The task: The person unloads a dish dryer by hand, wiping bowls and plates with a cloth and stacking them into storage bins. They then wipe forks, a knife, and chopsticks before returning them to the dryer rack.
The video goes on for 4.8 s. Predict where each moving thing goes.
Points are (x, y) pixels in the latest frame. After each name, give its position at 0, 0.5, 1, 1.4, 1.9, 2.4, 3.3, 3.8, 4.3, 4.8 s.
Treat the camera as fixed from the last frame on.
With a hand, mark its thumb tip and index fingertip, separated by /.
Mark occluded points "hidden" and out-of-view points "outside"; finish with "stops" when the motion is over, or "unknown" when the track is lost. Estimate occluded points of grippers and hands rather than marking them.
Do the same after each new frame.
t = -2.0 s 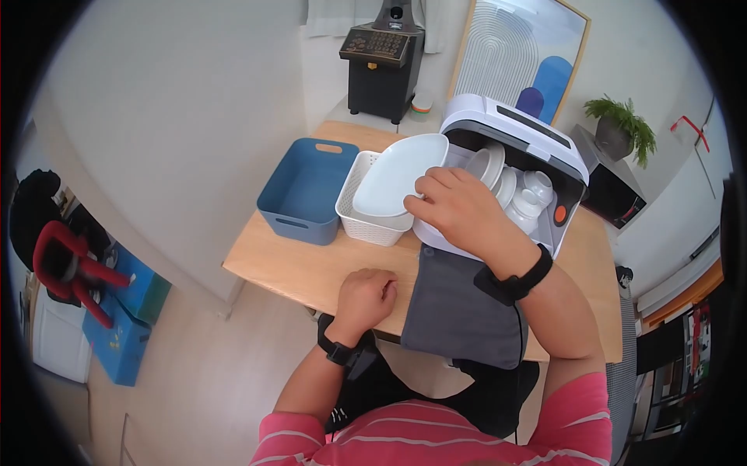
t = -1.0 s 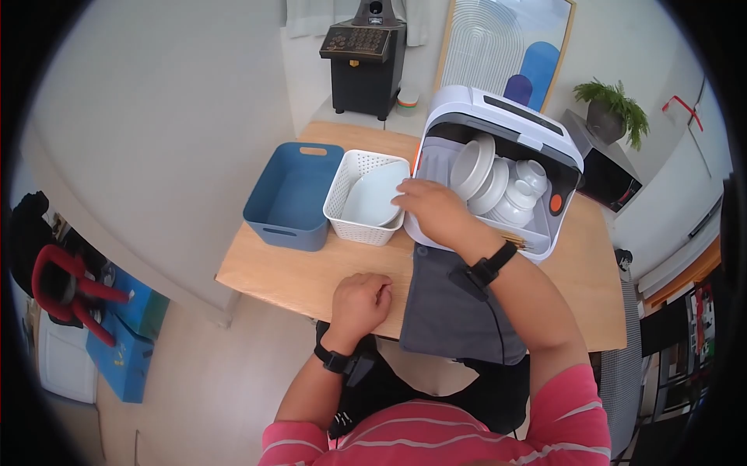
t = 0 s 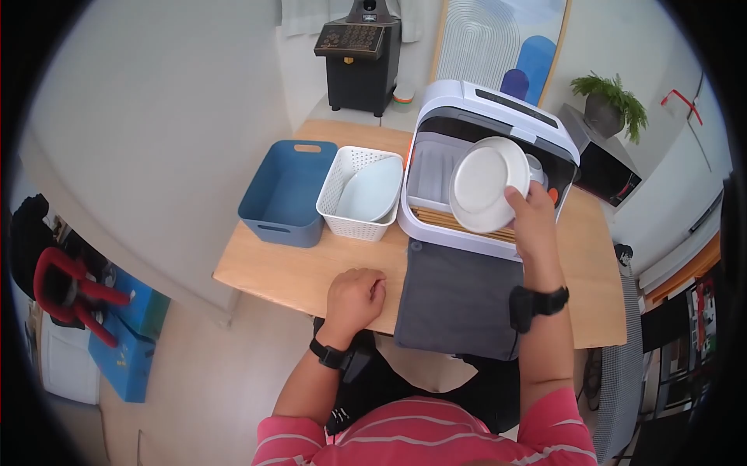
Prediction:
large white plate: (488, 184) (372, 172) (364, 182) (364, 188) (379, 184) stops
small white plate: (485, 178) (485, 178) (485, 178) (485, 178) (485, 178) (479, 180) (385, 174) (367, 189) (358, 191) (353, 196)
right hand: (508, 183)/(505, 184) (408, 201)/(397, 195) (391, 200)/(384, 198) (383, 208)/(380, 206) (419, 197)/(410, 190) (483, 170)/(496, 160) (419, 192)/(402, 179) (386, 203)/(376, 204) (378, 214)/(377, 214) (494, 205)/(497, 188)

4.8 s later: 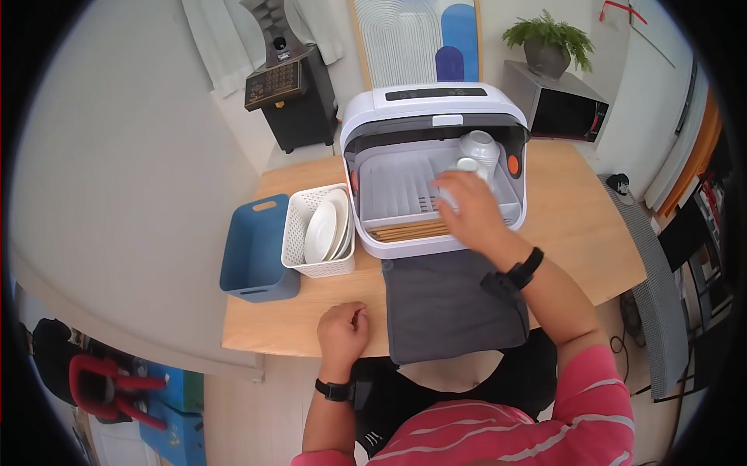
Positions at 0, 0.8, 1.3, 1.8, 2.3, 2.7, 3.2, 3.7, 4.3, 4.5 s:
small white saucers: (470, 169) (470, 169) (466, 164) (485, 151) (369, 216) (316, 230) (309, 234) stops
right hand: (440, 204)/(437, 186) (471, 194)/(476, 170) (469, 178)/(471, 157) (496, 158)/(495, 147) (381, 202)/(371, 178) (320, 217)/(319, 197) (316, 230)/(317, 228) (317, 224)/(318, 222) (366, 252)/(366, 246) (496, 262)/(498, 257)

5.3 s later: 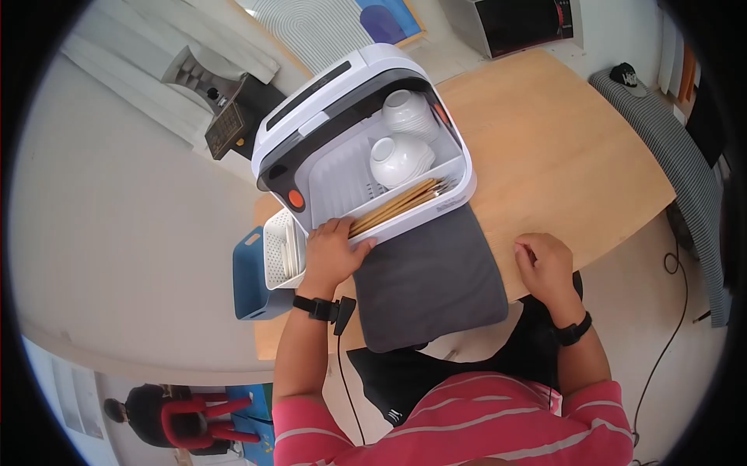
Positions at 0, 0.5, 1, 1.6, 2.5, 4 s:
bundle of wooden chopsticks: (393, 207) (400, 208) (403, 207) stops
left hand: (371, 242)/(351, 221) (379, 245)/(356, 222) (382, 244)/(362, 224) stops

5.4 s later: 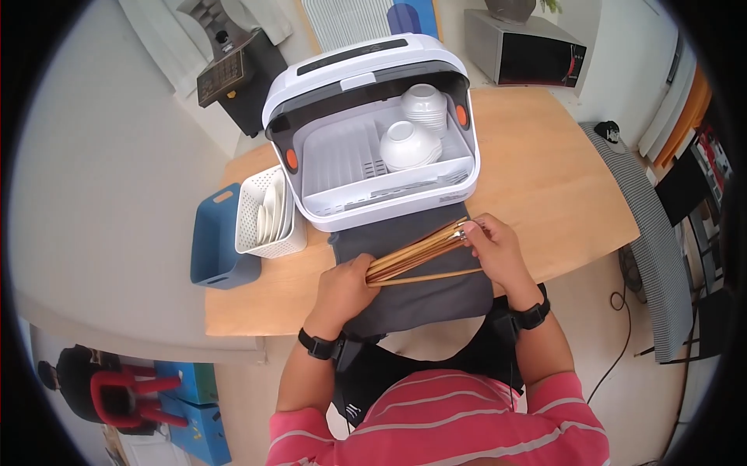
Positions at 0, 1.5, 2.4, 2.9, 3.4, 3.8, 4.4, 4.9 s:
bundle of wooden chopsticks: (417, 253) (244, 222) (248, 234) stops
left hand: (374, 279)/(370, 262) (243, 254)/(238, 266) (230, 236)/(221, 236) (238, 235)/(226, 228) (402, 218)/(391, 186) (405, 213)/(393, 189) (405, 219)/(391, 198) (408, 217)/(390, 196)
right hand: (467, 224)/(464, 229) (469, 216)/(474, 207) (487, 235)/(486, 233) stops

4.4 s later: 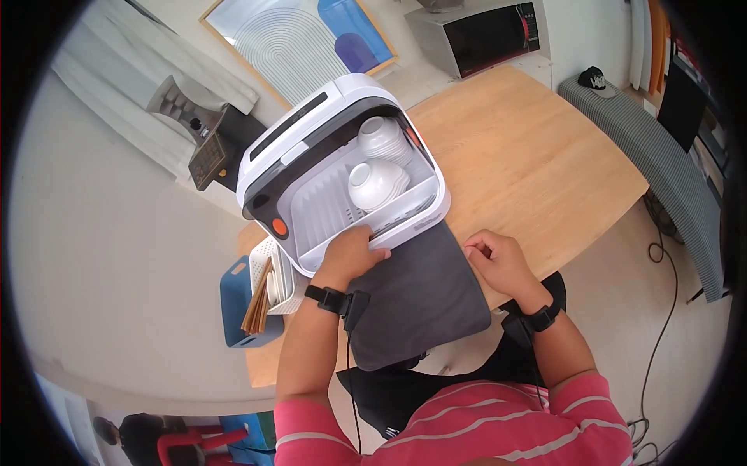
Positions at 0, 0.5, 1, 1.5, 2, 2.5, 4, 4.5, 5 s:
bunch of metal forks and knife: (403, 218) (399, 218) (396, 208) (326, 203) (347, 258) (368, 255) (247, 281) (259, 279) (260, 288)
left hand: (387, 255)/(371, 238) (389, 253)/(370, 237) (386, 243)/(363, 231) (334, 234)/(328, 242) (363, 279)/(368, 287) (375, 277)/(373, 294) (246, 300)/(245, 301) (260, 298)/(255, 297) (338, 326)/(324, 306)
right hand: (468, 250)/(468, 249) (469, 250)/(469, 249) (468, 250)/(468, 248) (468, 250)/(468, 248) (466, 250)/(468, 249) (466, 250)/(468, 245) (475, 258)/(473, 253) (478, 259)/(475, 255) (450, 278)/(446, 265)

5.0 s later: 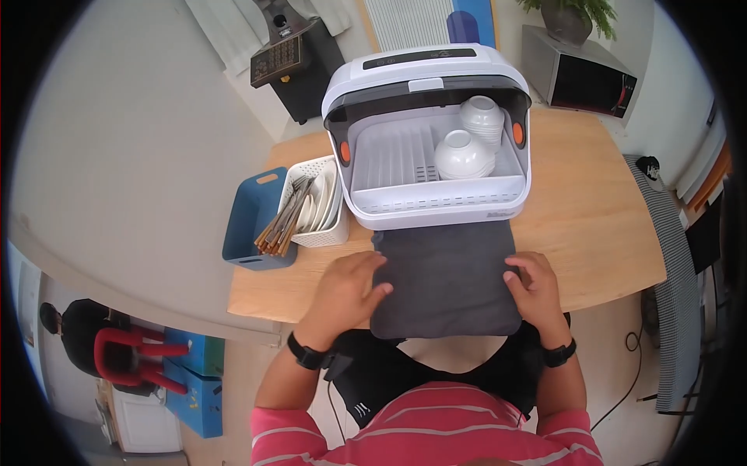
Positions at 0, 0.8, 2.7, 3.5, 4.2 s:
left hand: (382, 280)/(376, 253) (362, 282)/(362, 275) unknown
right hand: (509, 275)/(510, 262) (471, 140)/(491, 139) (443, 143)/(474, 145) (458, 138)/(476, 145) (457, 127)/(462, 134)

